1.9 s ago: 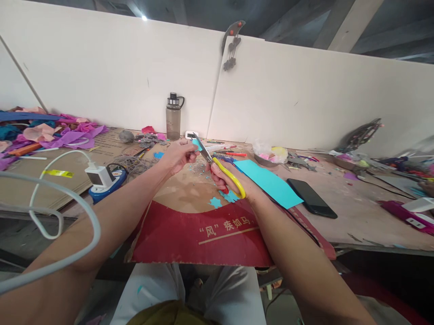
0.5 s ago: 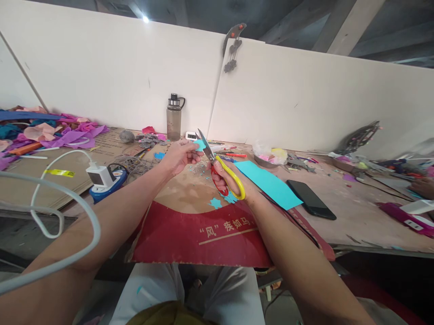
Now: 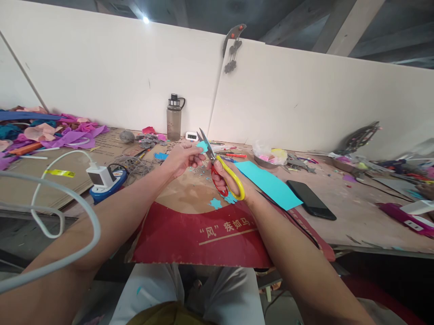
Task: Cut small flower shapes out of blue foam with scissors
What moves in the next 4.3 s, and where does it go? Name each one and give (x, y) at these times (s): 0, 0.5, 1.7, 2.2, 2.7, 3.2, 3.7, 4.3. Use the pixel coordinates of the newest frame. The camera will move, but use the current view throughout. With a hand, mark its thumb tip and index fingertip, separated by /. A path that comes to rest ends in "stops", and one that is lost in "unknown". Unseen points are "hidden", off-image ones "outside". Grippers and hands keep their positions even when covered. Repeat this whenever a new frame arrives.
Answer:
right hand: (210, 159)/(210, 169) (210, 159)/(213, 169) (212, 158)/(213, 159) (207, 165)/(204, 169) (206, 165)/(206, 170) (208, 164)/(208, 170) (209, 161)/(213, 169) (210, 160)/(213, 168)

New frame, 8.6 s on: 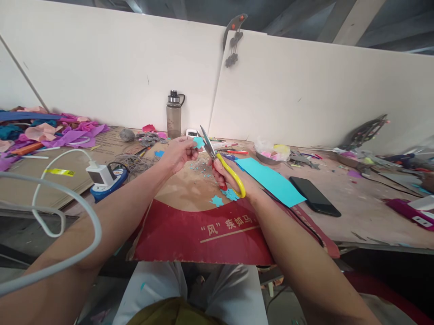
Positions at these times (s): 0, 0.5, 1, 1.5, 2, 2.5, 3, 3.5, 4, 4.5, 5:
left hand: (201, 145)/(193, 146) (203, 145)/(192, 146) (203, 145)/(193, 146) (202, 145)/(195, 146) (207, 147)/(199, 150) (211, 148)/(202, 152) (205, 148)/(196, 146) (199, 147)/(194, 146) (199, 146)/(195, 146) (201, 143)/(196, 145) (202, 143)/(198, 145)

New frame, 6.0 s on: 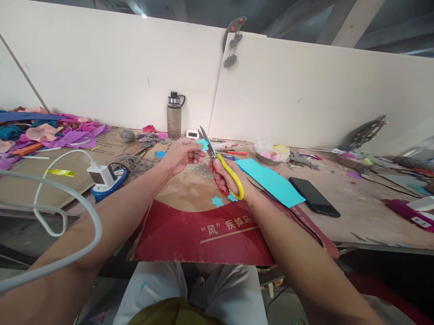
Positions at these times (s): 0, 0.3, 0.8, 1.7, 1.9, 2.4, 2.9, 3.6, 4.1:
scissors with yellow and red handles: (218, 160) (222, 159) (228, 154) (226, 155) (219, 159) stops
right hand: (209, 158)/(214, 169) (214, 152)/(214, 164) (213, 156)/(217, 153) (213, 155)/(215, 158) (207, 163)/(213, 169) (208, 162)/(218, 171) (206, 162)/(216, 170) stops

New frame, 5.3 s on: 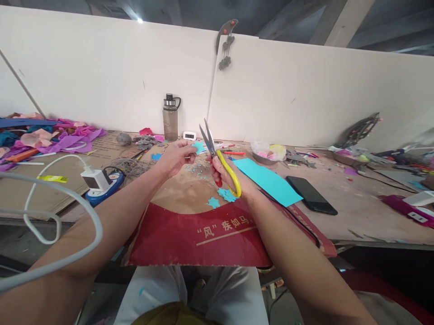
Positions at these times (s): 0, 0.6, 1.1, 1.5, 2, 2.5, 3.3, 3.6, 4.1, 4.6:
scissors with yellow and red handles: (218, 157) (212, 162) (212, 162) (211, 162) (212, 161) (221, 156) (230, 152) (231, 152) (232, 152) hidden
small turquoise foam flower: (199, 147) (195, 147) (194, 146) (195, 146) (195, 146) (196, 144) (204, 150) (211, 159) (209, 157) (211, 160)
left hand: (202, 149)/(194, 150) (197, 150)/(187, 150) (197, 149)/(186, 149) (196, 149)/(187, 149) (198, 149)/(191, 149) (203, 146)/(192, 146) (207, 153)/(202, 154) (208, 161)/(210, 156) (211, 156)/(204, 161) (213, 161)/(204, 163)
right hand: (209, 155)/(210, 164) (202, 163)/(211, 173) (202, 164)/(210, 172) (203, 163)/(208, 172) (204, 162)/(208, 171) (212, 152)/(211, 159) (213, 151)/(218, 150) (211, 156)/(217, 149) (213, 151)/(217, 150) unknown

